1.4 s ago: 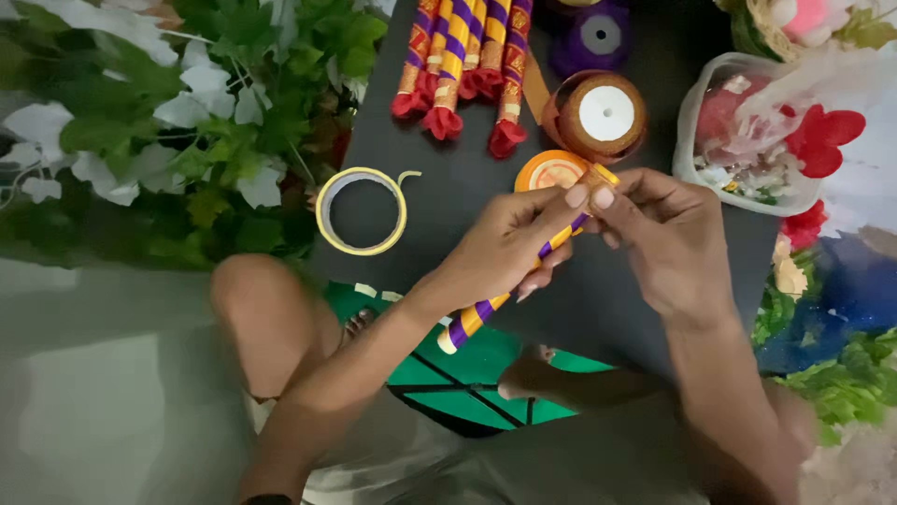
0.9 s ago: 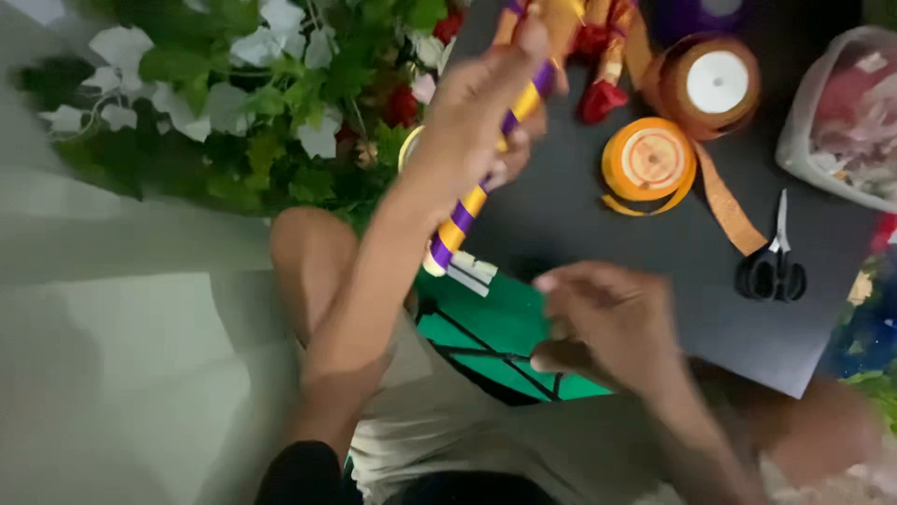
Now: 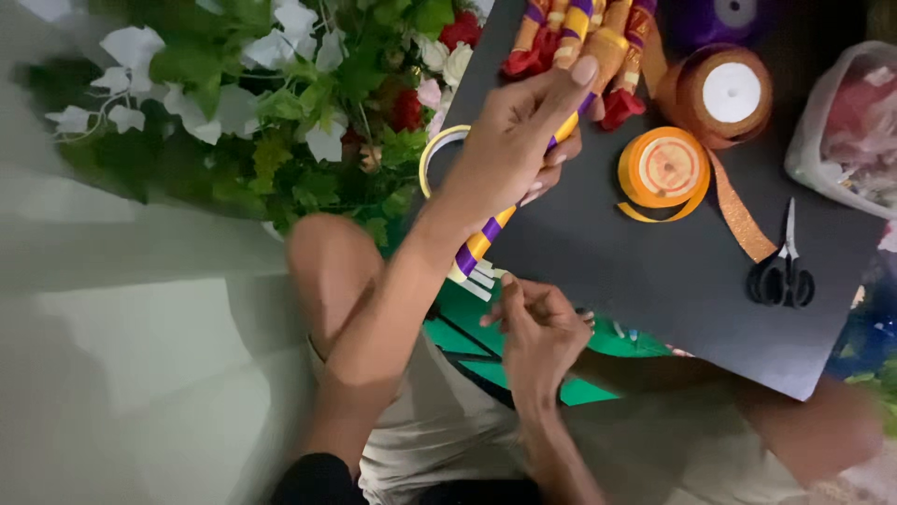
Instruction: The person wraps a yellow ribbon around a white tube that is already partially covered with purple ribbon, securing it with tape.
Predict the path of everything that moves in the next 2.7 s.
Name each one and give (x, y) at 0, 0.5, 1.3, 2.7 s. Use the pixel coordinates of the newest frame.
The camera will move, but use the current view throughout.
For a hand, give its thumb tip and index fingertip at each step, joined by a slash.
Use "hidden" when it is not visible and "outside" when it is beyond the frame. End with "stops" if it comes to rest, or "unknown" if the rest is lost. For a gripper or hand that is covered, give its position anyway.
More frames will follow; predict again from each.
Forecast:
purple and yellow ribbon-wrapped tube: (537, 161) (598, 189) (594, 199) (601, 225)
small strip of white tape: (498, 274) (678, 162) hidden hidden
left hand: (587, 85)/(575, 138) (669, 115)/(657, 168) (672, 128)/(664, 170) (692, 149)/(665, 203)
right hand: (514, 281)/(503, 292) (714, 156)/(690, 175) (685, 141)/(674, 159) (695, 167)/(678, 176)

